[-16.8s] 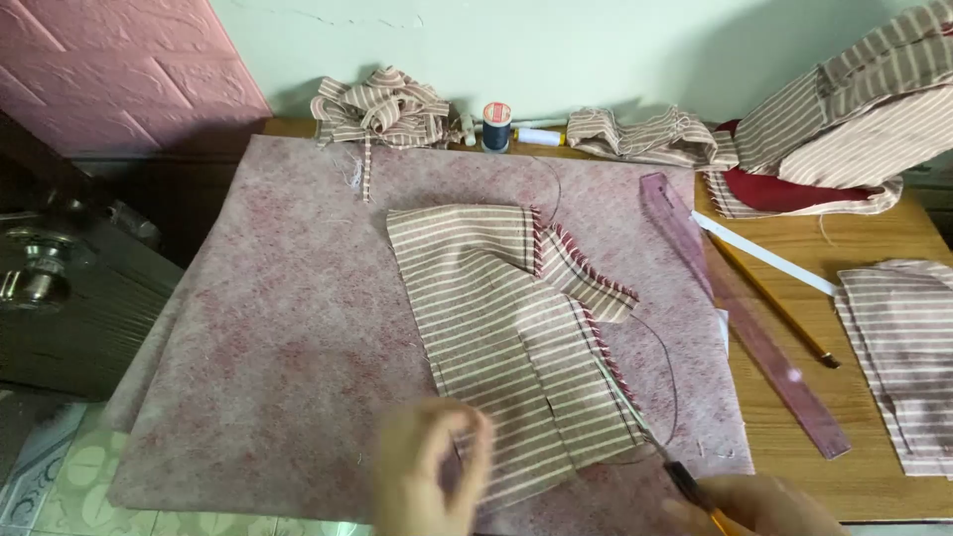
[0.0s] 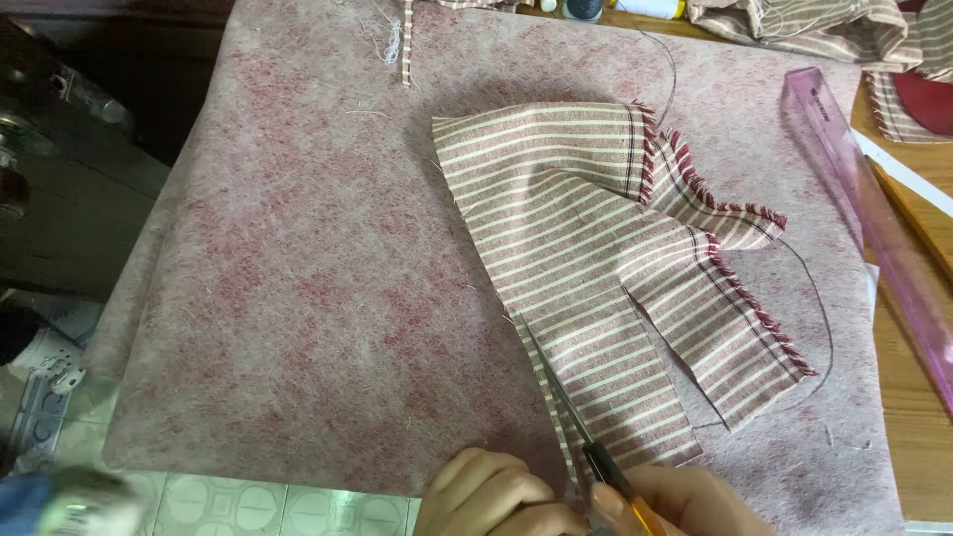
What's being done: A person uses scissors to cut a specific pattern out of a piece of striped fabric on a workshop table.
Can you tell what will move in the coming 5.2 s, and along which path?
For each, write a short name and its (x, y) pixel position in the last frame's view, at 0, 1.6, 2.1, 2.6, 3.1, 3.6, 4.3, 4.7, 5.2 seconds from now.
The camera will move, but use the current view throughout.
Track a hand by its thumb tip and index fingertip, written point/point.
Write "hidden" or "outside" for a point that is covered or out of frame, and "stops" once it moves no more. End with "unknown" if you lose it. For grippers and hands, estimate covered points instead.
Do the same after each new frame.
orange-handled scissors: hidden hidden hidden (860, 454) (842, 389) (761, 401) (750, 399) stops
large striped fabric with red fringe: (599, 275) (621, 270) (621, 270) (621, 276) (591, 303) (577, 301) (578, 302) (575, 302) (570, 300)
left hand: (577, 503)/(574, 533) (412, 389)/(409, 396) (552, 396)/(516, 395) (621, 403)/(610, 403) (604, 502)/(557, 406) (564, 524)/(509, 440) (576, 489)/(551, 446) (581, 458)/(551, 397) (594, 468)/(562, 417)

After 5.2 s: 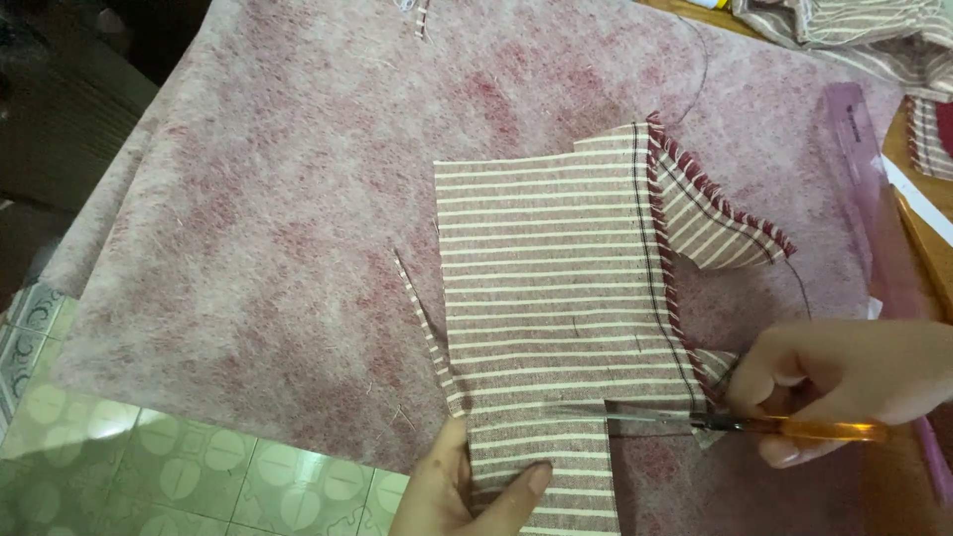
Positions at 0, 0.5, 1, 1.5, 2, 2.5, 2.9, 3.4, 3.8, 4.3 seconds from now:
orange-handled scissors: (721, 421) (716, 420) (718, 422) (718, 423) (718, 422) (718, 425) (718, 426) (712, 433) (713, 435) (704, 438)
left hand: (554, 469)/(530, 413) (550, 466)/(530, 410) (545, 459)/(523, 402) (549, 462)/(527, 407) (549, 467)/(524, 410) (549, 471)/(530, 412) (550, 471)/(529, 411) (565, 477)/(542, 423) (564, 479)/(542, 427) (570, 481)/(543, 431)
right hand: (751, 462)/(820, 409) (748, 457)/(816, 403) (758, 460)/(816, 406) (757, 458)/(816, 401) (752, 457)/(818, 404) (756, 460)/(822, 403) (762, 466)/(827, 421) (759, 466)/(816, 426) (759, 474)/(817, 424) (739, 485)/(804, 433)

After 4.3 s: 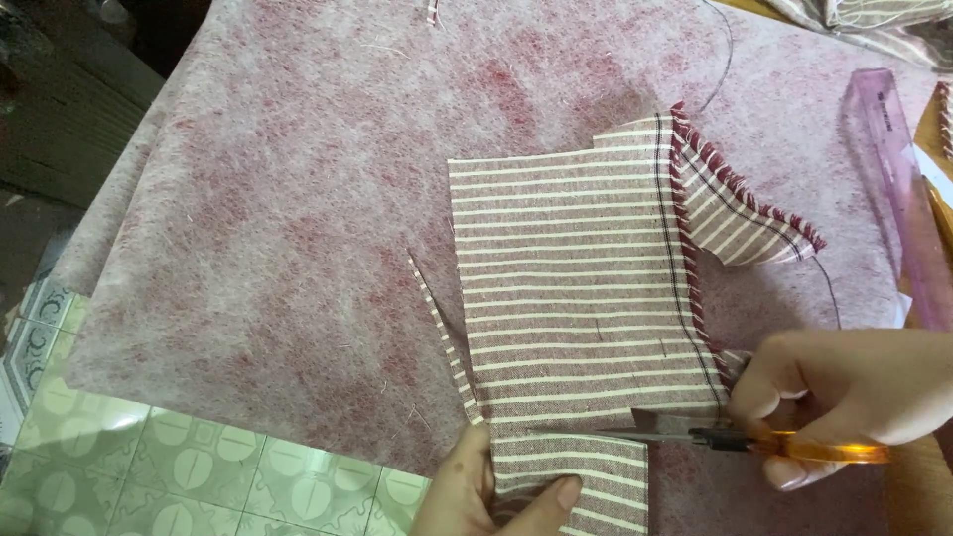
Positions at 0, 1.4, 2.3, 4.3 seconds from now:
orange-handled scissors: (718, 438) (702, 440) (690, 442) outside
large striped fabric with red fringe: (582, 299) (583, 298) (581, 298) (845, 396)
small striped fabric rectangle: hidden hidden (588, 494) (826, 431)
left hand: (580, 481)/(552, 429) (571, 474)/(553, 424) (577, 476)/(564, 415) outside
right hand: (754, 486)/(824, 434) (749, 490)/(804, 450) (734, 493)/(787, 440) (922, 467)/(941, 455)

